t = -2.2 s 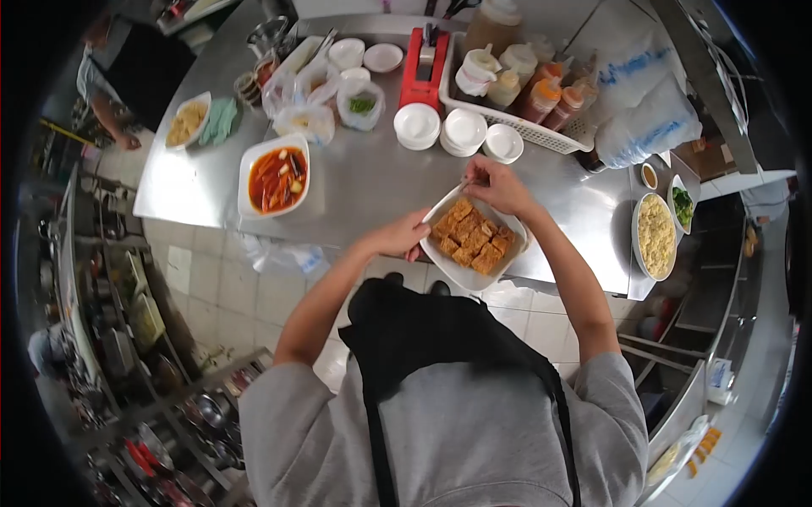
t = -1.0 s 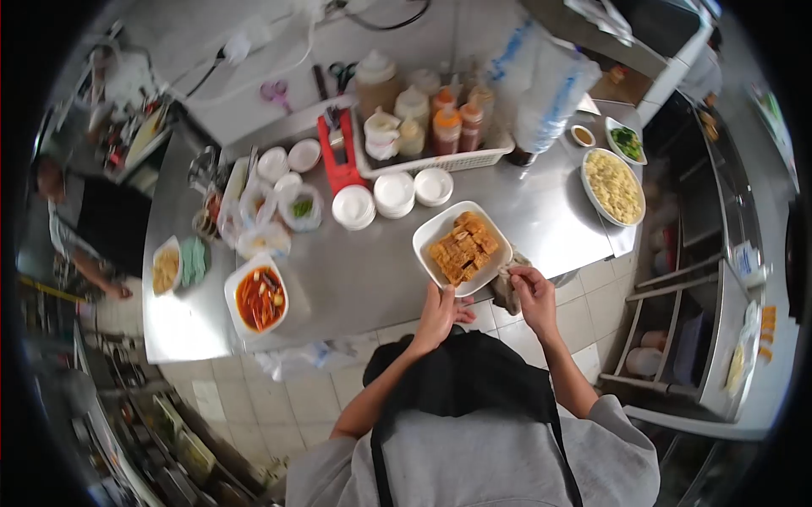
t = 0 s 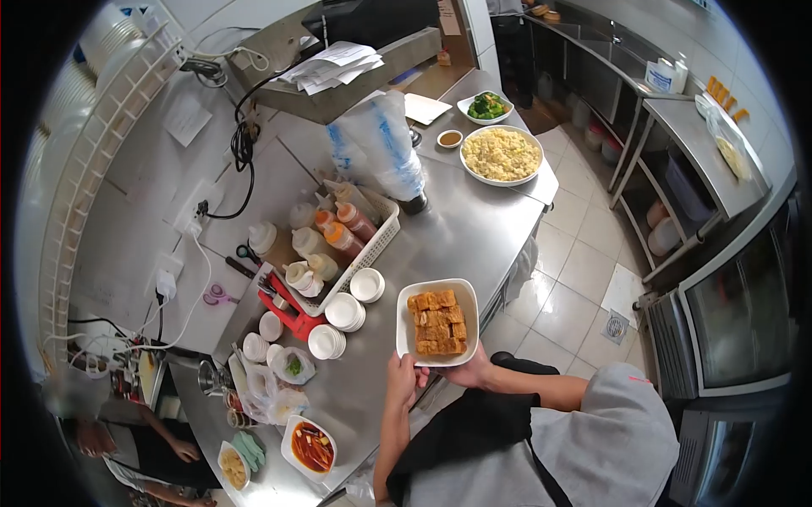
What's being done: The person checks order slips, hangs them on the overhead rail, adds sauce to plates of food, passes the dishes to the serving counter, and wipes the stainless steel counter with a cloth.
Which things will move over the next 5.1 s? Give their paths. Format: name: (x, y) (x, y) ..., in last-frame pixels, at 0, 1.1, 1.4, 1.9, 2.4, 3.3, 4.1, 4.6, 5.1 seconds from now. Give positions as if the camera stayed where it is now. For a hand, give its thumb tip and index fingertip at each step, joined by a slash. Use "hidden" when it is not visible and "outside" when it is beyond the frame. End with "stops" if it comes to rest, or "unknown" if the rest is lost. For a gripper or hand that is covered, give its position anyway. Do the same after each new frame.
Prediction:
white square dish of fried tofu pieces: (438, 322) (500, 212) (512, 121) (477, 62) (467, 83) stops
beige wiping cloth: hidden (431, 275) (431, 275) (431, 275) (432, 269) (415, 280) (412, 275) (392, 296) (351, 375)
white square bowl of red soup: (311, 446) (311, 446) (311, 446) (311, 446) (311, 446) (311, 446) (311, 446) (311, 447) (338, 426)
left hand: (411, 355)/(414, 350) (477, 253)/(472, 241) (474, 166)/(481, 165) (454, 192)/(459, 203) (449, 267)/(428, 265) (426, 285)/(414, 275) (357, 439)/(347, 434) (316, 478)/(317, 471) (338, 462)/(339, 454)
right hand: (461, 321)/(429, 325) (511, 177)/(512, 187) (528, 110)/(527, 119) (495, 63)/(493, 68) (481, 83)/(480, 90) (570, 11)/(569, 15) (442, 290)/(430, 287) (401, 295)/(400, 282) (372, 364)/(366, 358)

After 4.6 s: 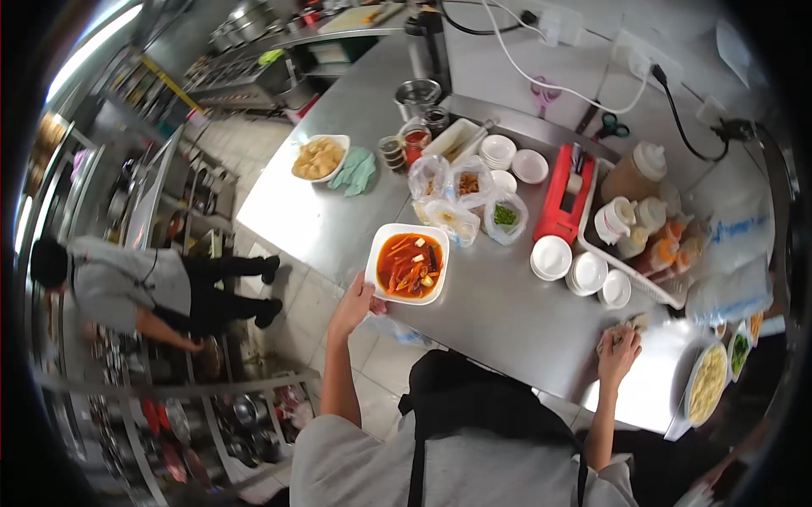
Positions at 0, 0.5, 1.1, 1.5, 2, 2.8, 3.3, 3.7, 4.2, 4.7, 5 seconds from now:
beige wiping cloth: (619, 336) (545, 330) (614, 349) (604, 319) (613, 388) (633, 374) stops
white square bowl of red soup: (409, 265) (460, 301) (565, 352) (607, 372) (603, 333) (523, 303) (373, 255) (362, 222) (368, 195) (368, 191) (364, 189)
small yellow spoon: hidden hidden hidden hidden hidden hidden (418, 140) (414, 131) (408, 134) (364, 154) (360, 168)
left hand: (370, 283)/(375, 276) (411, 314)/(421, 310) (522, 344)/(529, 341) (573, 353)/(577, 355) (562, 334)/(565, 330) (473, 323)/(478, 318) (348, 294)/(356, 284) (336, 254)/(346, 254) (343, 218)/(353, 223) stops
right hand: (611, 333)/(623, 330) (552, 334)/(551, 320) (607, 342)/(607, 336) (628, 347)/(618, 333) (625, 375)/(614, 363) (556, 198)/(556, 195) (422, 135)/(431, 123) (424, 128)/(425, 122) (428, 147)/(434, 145) (395, 165)/(402, 167) (395, 182)/(400, 180)

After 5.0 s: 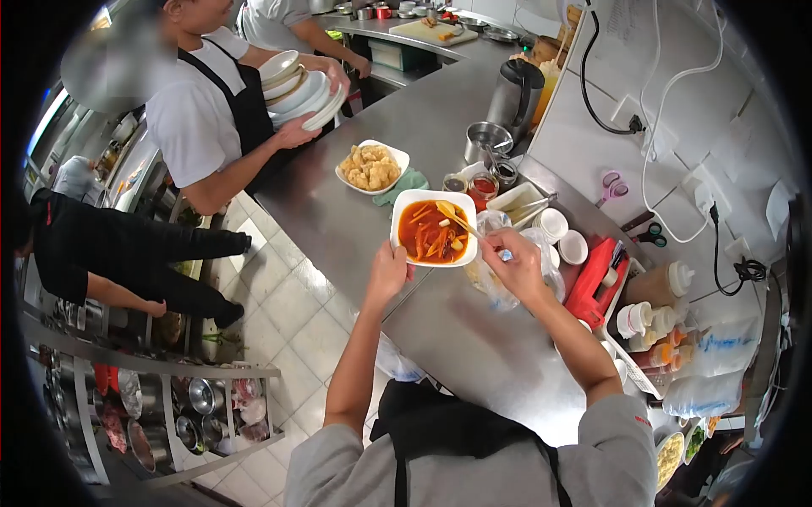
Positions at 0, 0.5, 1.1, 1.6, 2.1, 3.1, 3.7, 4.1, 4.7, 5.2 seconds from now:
beige wiping cloth: (622, 450) (622, 450) (622, 450) (627, 445) (616, 483) (589, 437) (589, 437) (589, 437) (590, 431) (574, 423)
white square bowl of red soup: (434, 229) (439, 225) (449, 321) (550, 410) (633, 442) (640, 440) stops
white square bowl of battered fritters: (372, 167) (372, 167) (372, 167) (372, 167) (372, 167) (372, 167) (372, 167) (372, 167) (372, 168) (416, 246)
small yellow spoon: (452, 213) (489, 171) hidden hidden hidden hidden hidden hidden hidden hidden
left hand: (400, 246)/(405, 252) (403, 247)/(408, 248) (394, 333)/(405, 329) (511, 400)/(518, 399) (617, 436)/(617, 438) (515, 378)/(516, 368) (522, 385)/(522, 370) (437, 277)/(434, 268) (363, 180)/(371, 188) (389, 274)/(392, 270)
right hand: (484, 243)/(489, 242) (515, 190)/(515, 197) (554, 286)/(556, 294) (608, 439)/(620, 433) (604, 486)/(611, 479) (644, 446)/(650, 443) (693, 377)/(697, 369) (706, 423)/(711, 418) (599, 434)/(606, 425) (574, 436)/(580, 426)

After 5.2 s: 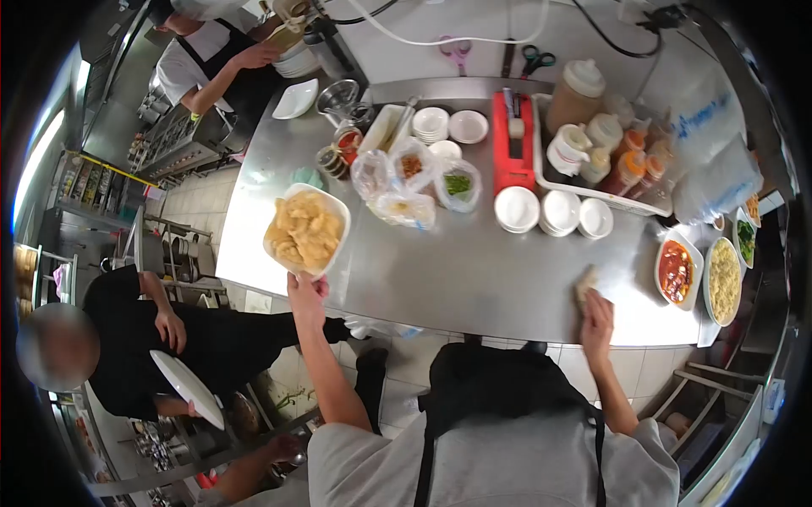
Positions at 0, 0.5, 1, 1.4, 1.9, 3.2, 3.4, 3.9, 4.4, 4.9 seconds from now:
beige wiping cloth: (587, 290) (598, 311) (658, 304) (637, 275) hidden (609, 281) stops
white square bowl of battered fritters: (307, 232) (586, 315) (649, 338) (665, 343) (648, 311) (771, 311) (785, 294) hidden (775, 180) (762, 178)
left hand: (303, 267)/(306, 263) (539, 352)/(541, 338) (588, 354)/(595, 339) (604, 339)/(611, 329) (583, 320)/(590, 306) (725, 316)/(726, 303) (746, 304)/(744, 280) (742, 275)/(738, 260) (735, 331)/(727, 320) (710, 343)/(701, 332)
right hand: (589, 307)/(589, 293) (615, 287)/(593, 285) (669, 285)/(652, 284) (636, 276)/(626, 278) (609, 290)/(594, 289) (749, 332)/(743, 321) (765, 310)/(759, 303) (778, 218)/(772, 217) (760, 181)/(754, 180) (750, 181)/(747, 183)

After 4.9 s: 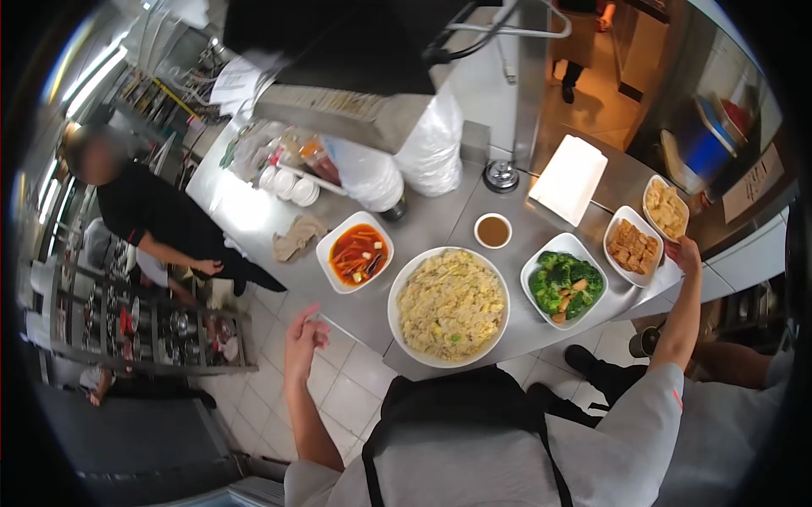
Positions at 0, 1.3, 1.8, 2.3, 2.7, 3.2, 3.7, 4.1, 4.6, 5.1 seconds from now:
long strip of printed order slips: hidden outside outside hidden outside outside outside (83, 176) (261, 272) (261, 340)
single printed order slip: hidden hidden hidden hidden hidden hidden hidden hidden (453, 337) (613, 144)
left hand: (314, 321)/(318, 307) (317, 326)/(318, 318) (174, 259)/(172, 247) unknown
right hand: (678, 233)/(671, 235) (578, 199)/(588, 192) unknown

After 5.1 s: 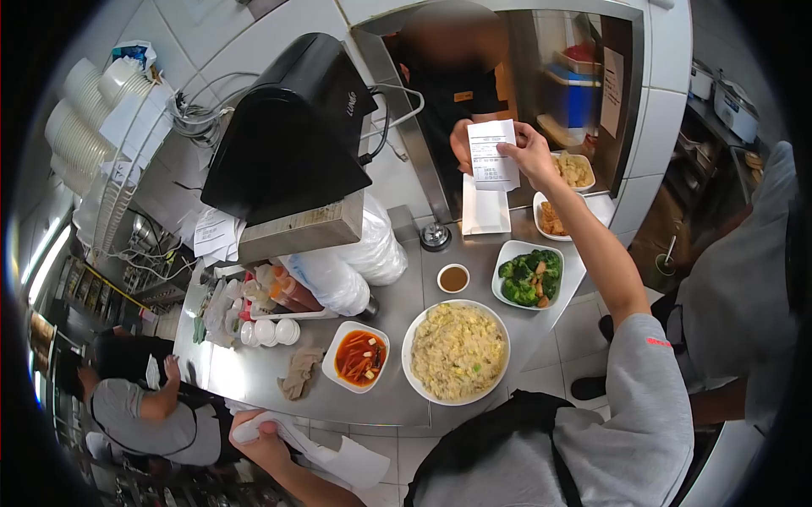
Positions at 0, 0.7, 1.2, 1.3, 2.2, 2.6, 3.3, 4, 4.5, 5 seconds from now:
long strip of printed order slips: (317, 450) (356, 420) (399, 340) (424, 341) (426, 301) (378, 302) (368, 284) (354, 282) (346, 292) (340, 328)
single printed order slip: (492, 155) (447, 128) (441, 140) stops
single printed order slip: hidden hidden hidden hidden hidden hidden (420, 327) (407, 342) (404, 348) (479, 159)
left hand: (268, 427)/(261, 415) (293, 402)/(300, 394) (323, 371)/(334, 340) (348, 362)/(352, 336) (378, 357)/(338, 330) (404, 326)/(373, 283) (353, 291)/(351, 274) (345, 288)/(342, 277) (339, 295)/(337, 290) (338, 326)/(328, 312)
right hand: (498, 146)/(506, 128) (467, 129)/(473, 110) (446, 340)/(437, 326) (416, 371)/(406, 333) (438, 274)/(421, 286) (408, 332)/(369, 277) (420, 320)/(418, 320) (404, 337)/(402, 330) (400, 344)/(396, 335) (504, 165)/(499, 162)

